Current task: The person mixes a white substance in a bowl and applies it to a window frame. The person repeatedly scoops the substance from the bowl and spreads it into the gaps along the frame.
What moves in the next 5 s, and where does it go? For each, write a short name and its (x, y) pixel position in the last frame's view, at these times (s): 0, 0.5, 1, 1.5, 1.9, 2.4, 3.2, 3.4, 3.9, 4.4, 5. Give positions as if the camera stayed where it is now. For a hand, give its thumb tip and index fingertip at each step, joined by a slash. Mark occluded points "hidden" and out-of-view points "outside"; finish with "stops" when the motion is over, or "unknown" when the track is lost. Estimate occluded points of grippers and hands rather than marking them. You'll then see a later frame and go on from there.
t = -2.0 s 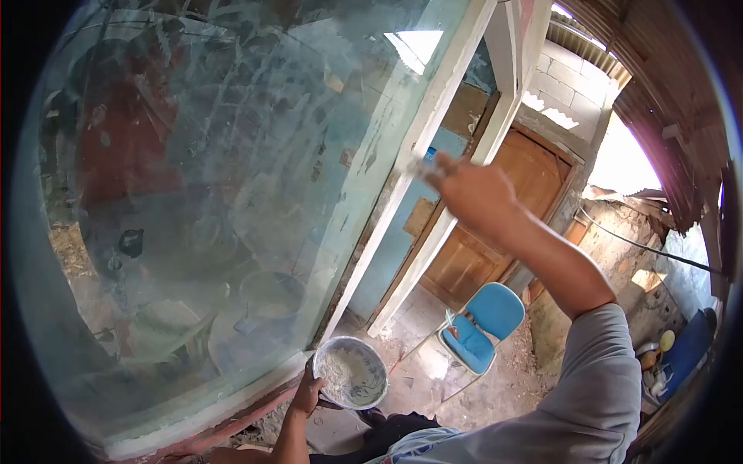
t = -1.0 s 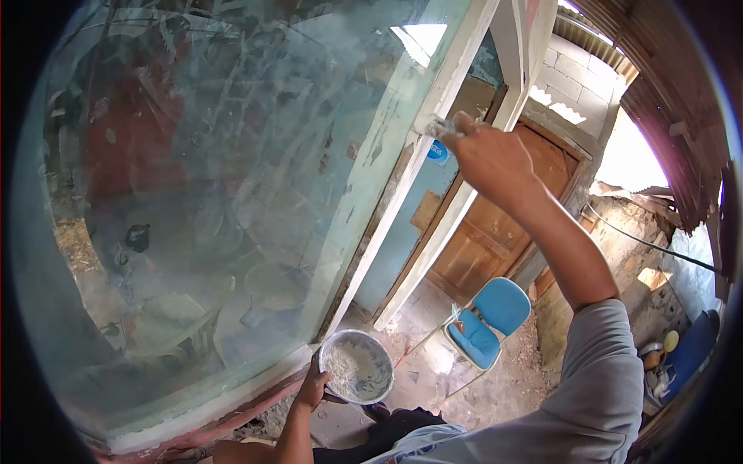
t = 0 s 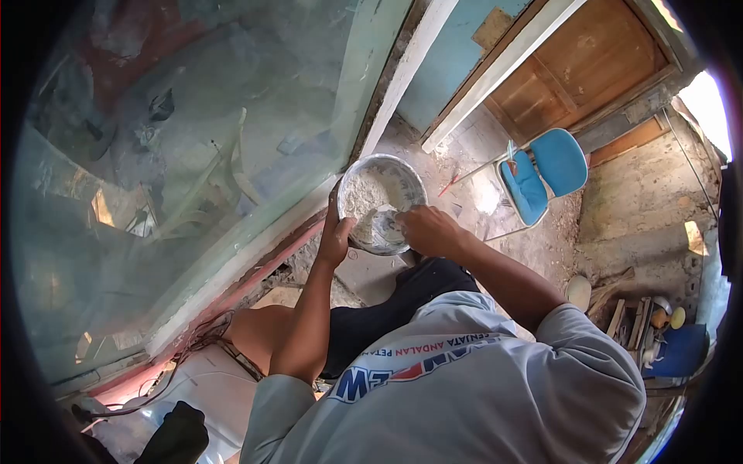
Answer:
putty knife: (392, 219) (387, 226) (480, 62) outside outside outside outside outside outside outside (540, 6)
right hand: (411, 231)/(403, 226) (409, 245)/(403, 245) (512, 113)/(491, 67) outside outside outside outside outside/(500, 9) outside (576, 2)/outside (551, 15)/outside

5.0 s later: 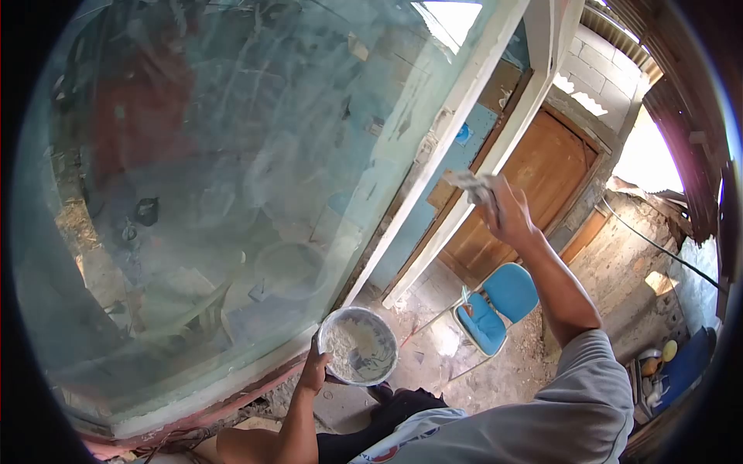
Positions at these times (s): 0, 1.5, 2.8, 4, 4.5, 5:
putty knife: (474, 187) (497, 192) (428, 172) (431, 168) (394, 242) (422, 183)
right hand: (481, 191)/(475, 176) (499, 223)/(501, 197) (458, 196)/(445, 181) (460, 191)/(447, 174) (421, 257)/(413, 243) (436, 200)/(422, 189)

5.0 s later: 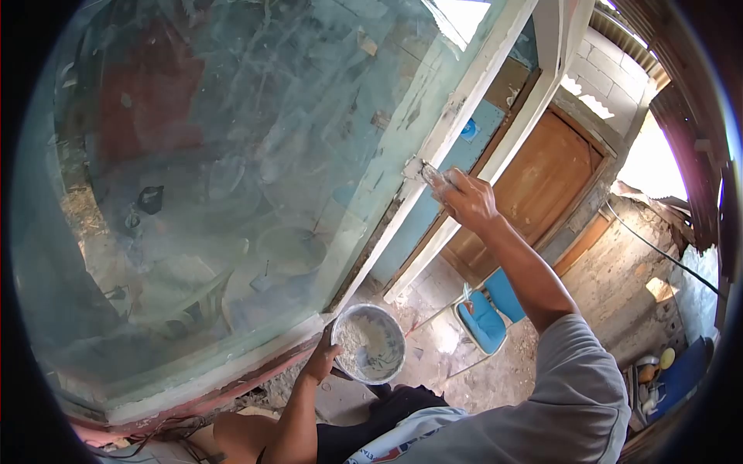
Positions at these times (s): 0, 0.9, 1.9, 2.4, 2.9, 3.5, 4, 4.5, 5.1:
right hand: (442, 192)/(429, 180) (448, 201)/(442, 187) (452, 199)/(456, 206) (446, 202)/(429, 184) (452, 209)/(439, 184) (450, 209)/(430, 181) (444, 207)/(441, 204) (455, 196)/(454, 189) (455, 198)/(458, 201)

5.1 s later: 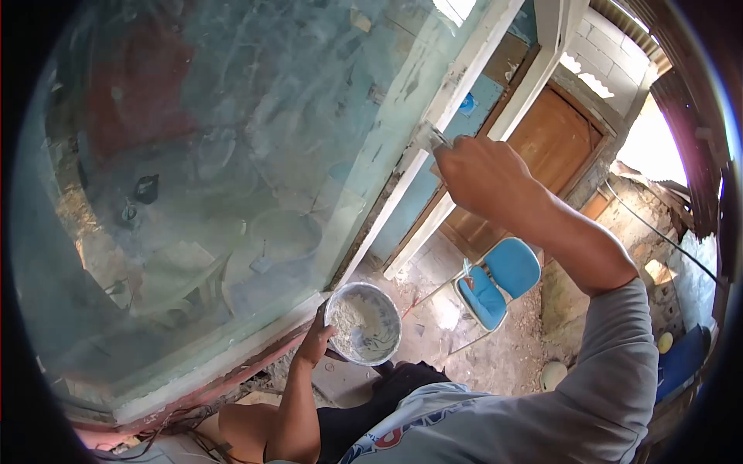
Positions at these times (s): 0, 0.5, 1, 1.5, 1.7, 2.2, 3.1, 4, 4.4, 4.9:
putty knife: (433, 138) (437, 137) (470, 80) (469, 78) (466, 78) (454, 97) (453, 114) (446, 119) (457, 92) (496, 27)
right hand: (457, 170)/(461, 173) (463, 164)/(463, 168) (493, 109)/(477, 84) (497, 98)/(486, 91) (499, 102)/(498, 104) (468, 125)/(456, 102) (481, 138)/(467, 124) (476, 143)/(463, 132) (499, 123)/(467, 97) (527, 50)/(505, 33)

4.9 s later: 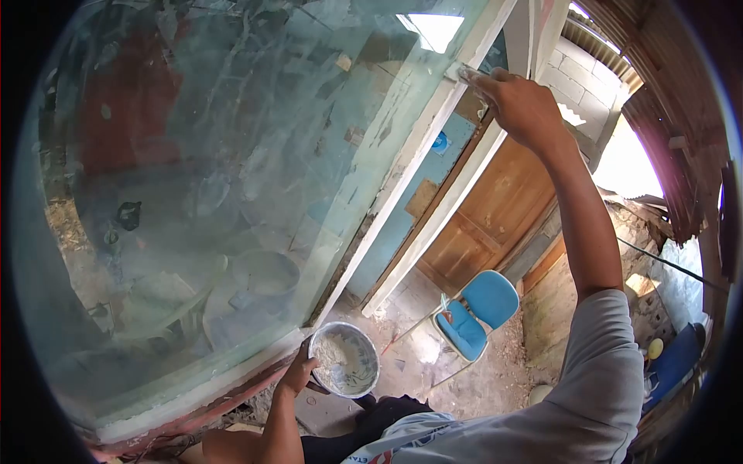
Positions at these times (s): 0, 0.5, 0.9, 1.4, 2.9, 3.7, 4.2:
putty knife: (463, 73) (414, 159) (372, 236) (469, 73) (433, 131) (413, 165) (450, 148)
right hand: (491, 93)/(471, 78) (441, 182)/(426, 164) (391, 257)/(377, 236) (493, 96)/(477, 80) (463, 144)/(449, 140) (437, 187)/(426, 174) (454, 170)/(453, 163)

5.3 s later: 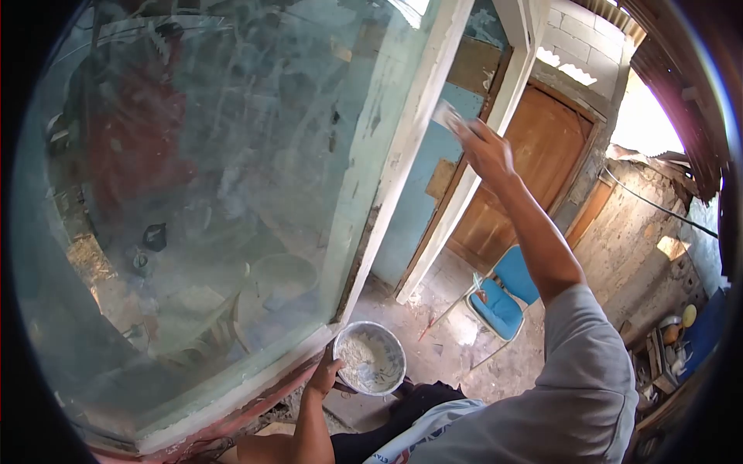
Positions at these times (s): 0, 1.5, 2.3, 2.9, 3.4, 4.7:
putty knife: (452, 119) (437, 90) (451, 108) (428, 136) (437, 127) (430, 118)
right hand: (466, 138)/(455, 126) (463, 114)/(449, 104) (448, 123)/(446, 97) (438, 168)/(428, 140) (450, 146)/(435, 131) (460, 147)/(441, 128)

